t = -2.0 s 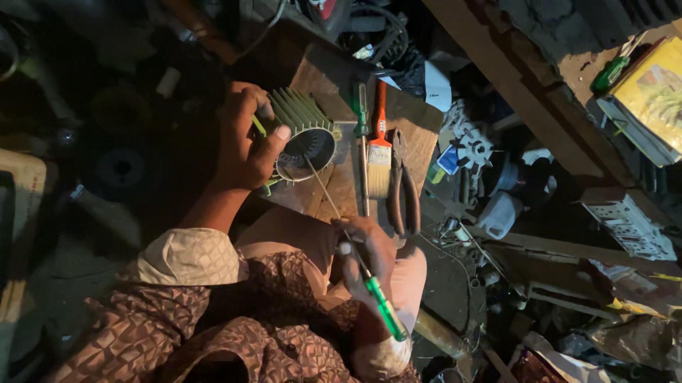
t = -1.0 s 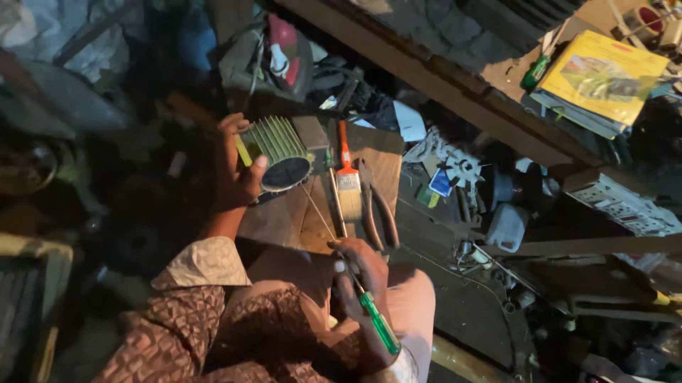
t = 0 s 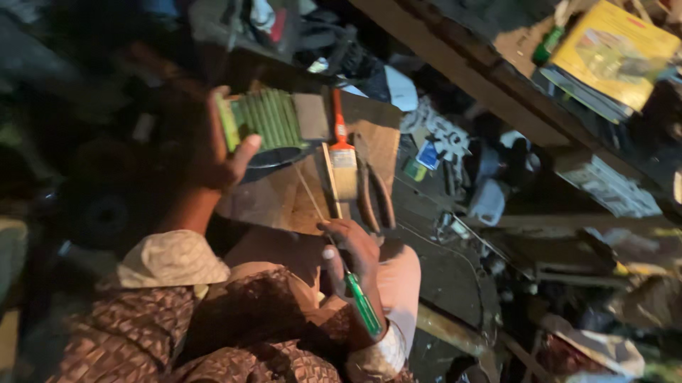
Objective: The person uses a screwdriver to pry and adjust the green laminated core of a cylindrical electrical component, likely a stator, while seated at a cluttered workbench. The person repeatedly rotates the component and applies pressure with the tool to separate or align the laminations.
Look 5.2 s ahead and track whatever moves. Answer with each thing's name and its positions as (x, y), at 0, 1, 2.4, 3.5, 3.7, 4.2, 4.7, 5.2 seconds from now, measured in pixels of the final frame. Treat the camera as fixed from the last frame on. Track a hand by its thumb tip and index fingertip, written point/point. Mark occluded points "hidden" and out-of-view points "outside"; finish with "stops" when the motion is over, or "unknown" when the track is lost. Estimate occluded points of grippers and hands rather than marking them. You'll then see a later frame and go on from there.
green finned motor housing: (269, 126) (275, 128) (293, 156) (287, 155) (287, 158) (260, 142) (253, 135) (261, 129)
long green-handled screwdriver: (337, 251) (331, 248) (310, 250) (308, 249) (307, 247) (277, 242) (278, 238) (284, 230)
left hand: (256, 141)/(227, 86) (264, 142)/(234, 87) (351, 139)/(315, 121) (345, 139)/(303, 120) (343, 138)/(304, 120) (318, 123)/(279, 105) (305, 113)/(272, 96) (313, 106)/(278, 89)
right hand: (326, 244)/(326, 224) (311, 259)/(325, 231) (317, 289)/(316, 257) (314, 287)/(314, 257) (313, 283)/(312, 258) (277, 269)/(271, 263) (277, 260)/(272, 251) (299, 246)/(286, 248)

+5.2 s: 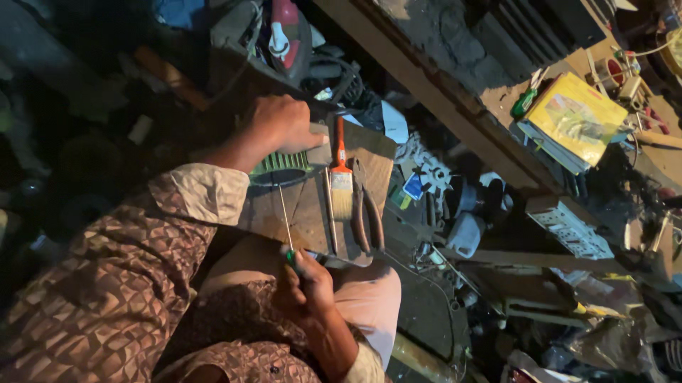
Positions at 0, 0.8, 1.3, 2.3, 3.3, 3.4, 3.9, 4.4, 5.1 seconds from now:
green finned motor housing: (279, 153) (285, 146) (288, 147) (300, 149) (292, 150) (290, 150) (295, 151) (299, 157) (312, 159)
long green-handled screwdriver: (289, 239) (301, 242) (299, 230) (325, 235) (328, 229) (327, 232) (329, 239) (318, 235) (343, 258)
left hand: (325, 140)/(297, 123) (332, 135)/(301, 120) (333, 134)/(305, 120) (356, 140)/(326, 128) (345, 141)/(316, 126) (345, 140)/(317, 124) (354, 140)/(325, 126) (367, 147)/(340, 130) (377, 155)/(343, 136)
right hand: (300, 254)/(289, 255) (311, 254)/(298, 250) (310, 247)/(300, 245) (338, 281)/(333, 250) (337, 266)/(332, 236) (337, 270)/(333, 239) (338, 278)/(336, 244) (325, 278)/(326, 239) (356, 301)/(352, 267)

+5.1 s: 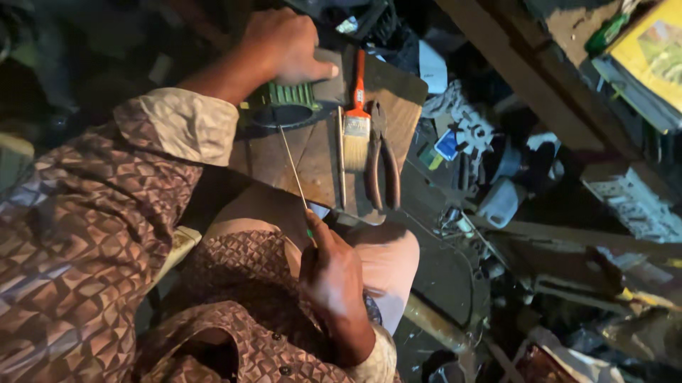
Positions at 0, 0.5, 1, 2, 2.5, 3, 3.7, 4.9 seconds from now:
green finned motor housing: (283, 85) (283, 86) (280, 85) (299, 66) (306, 56) stops
long green-handled screwdriver: (303, 200) (292, 195) (276, 168) (279, 181) (328, 186) (338, 181) (334, 180) (288, 175)
left hand: (347, 75)/(309, 51) (337, 70)/(299, 44) (324, 56)/(287, 36) (227, 75)/(207, 15) outside outside outside unknown
right hand: (314, 249)/(311, 211) (299, 241)/(297, 203) (279, 217)/(281, 174) (280, 222)/(282, 187) (326, 222)/(330, 186) (334, 213)/(339, 179) (330, 212)/(337, 181) (280, 216)/(291, 181)

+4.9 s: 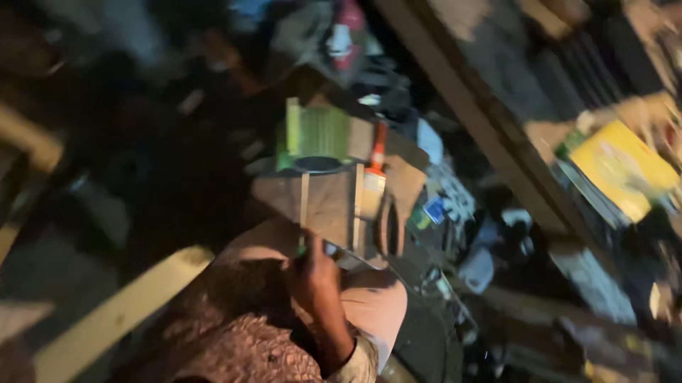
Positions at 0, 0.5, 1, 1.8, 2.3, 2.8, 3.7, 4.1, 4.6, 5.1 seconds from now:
long green-handled screwdriver: (304, 226) (300, 207) (293, 213) (287, 210) (295, 210) (295, 215) (300, 202) (303, 203) (308, 235) (335, 257)
right hand: (292, 258)/(306, 230) (293, 241)/(304, 212) (287, 244)/(297, 214) (278, 243)/(292, 212) (284, 239)/(299, 210) (289, 244)/(298, 216) (299, 236)/(302, 203) (303, 238)/(308, 205) (310, 278)/(313, 237) (338, 309)/(342, 265)

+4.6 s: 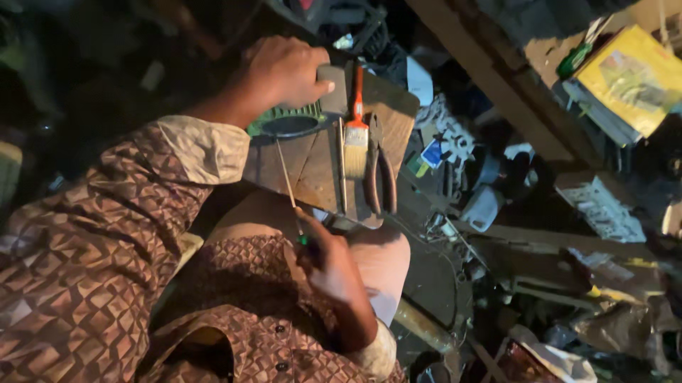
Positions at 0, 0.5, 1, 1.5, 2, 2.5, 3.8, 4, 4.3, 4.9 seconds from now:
green finned motor housing: (292, 100) (307, 110) (315, 115) (308, 125) (299, 107) (300, 110) (296, 112) (299, 110) stops
long green-handled screwdriver: (295, 211) (329, 229) (353, 240) (346, 244) (331, 224) (337, 223) (332, 216) (316, 223) (316, 219) (306, 221)
left hand: (336, 89)/(326, 63) (336, 155)/(368, 90) (330, 155)/(325, 72) (318, 169)/(281, 86) (303, 152)/(268, 72) (304, 152)/(276, 78) (300, 149)/(275, 80) (303, 148)/(280, 76) (307, 142)/(276, 69) (306, 141)/(273, 63)
right hand: (304, 254)/(302, 211) (340, 280)/(337, 236) (364, 293)/(360, 263) (357, 286)/(354, 262) (342, 265)/(338, 239) (344, 263)/(345, 231) (331, 261)/(329, 224) (332, 264)/(326, 226) (338, 261)/(329, 222) (331, 264)/(322, 221)

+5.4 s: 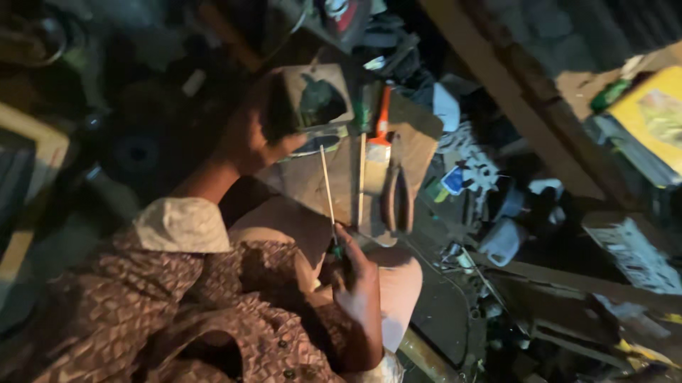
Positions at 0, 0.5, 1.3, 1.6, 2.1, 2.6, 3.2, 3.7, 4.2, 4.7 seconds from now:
green finned motor housing: (311, 106) (293, 84) (290, 45) (296, 44) (289, 48) (283, 43) (287, 41) (292, 43) stops
long green-handled screwdriver: (332, 218) (312, 211) (341, 179) (310, 187) (314, 192) (336, 180) (305, 188) (301, 191) (335, 178) (324, 184)
left hand: (307, 138)/(291, 64) (284, 119)/(271, 46) (283, 86)/(266, 5) (287, 84)/(275, 5) (279, 89)/(261, 5) (274, 84)/outside (278, 80)/outside (282, 84)/(266, 5) (284, 84)/(270, 7) (286, 85)/(272, 10)
right hand: (338, 273)/(336, 228) (329, 264)/(325, 220) (341, 229)/(345, 188) (326, 240)/(321, 197) (335, 249)/(328, 202) (342, 238)/(339, 193) (320, 239)/(317, 199) (318, 242)/(313, 203) (334, 230)/(336, 191) (339, 239)/(334, 195)

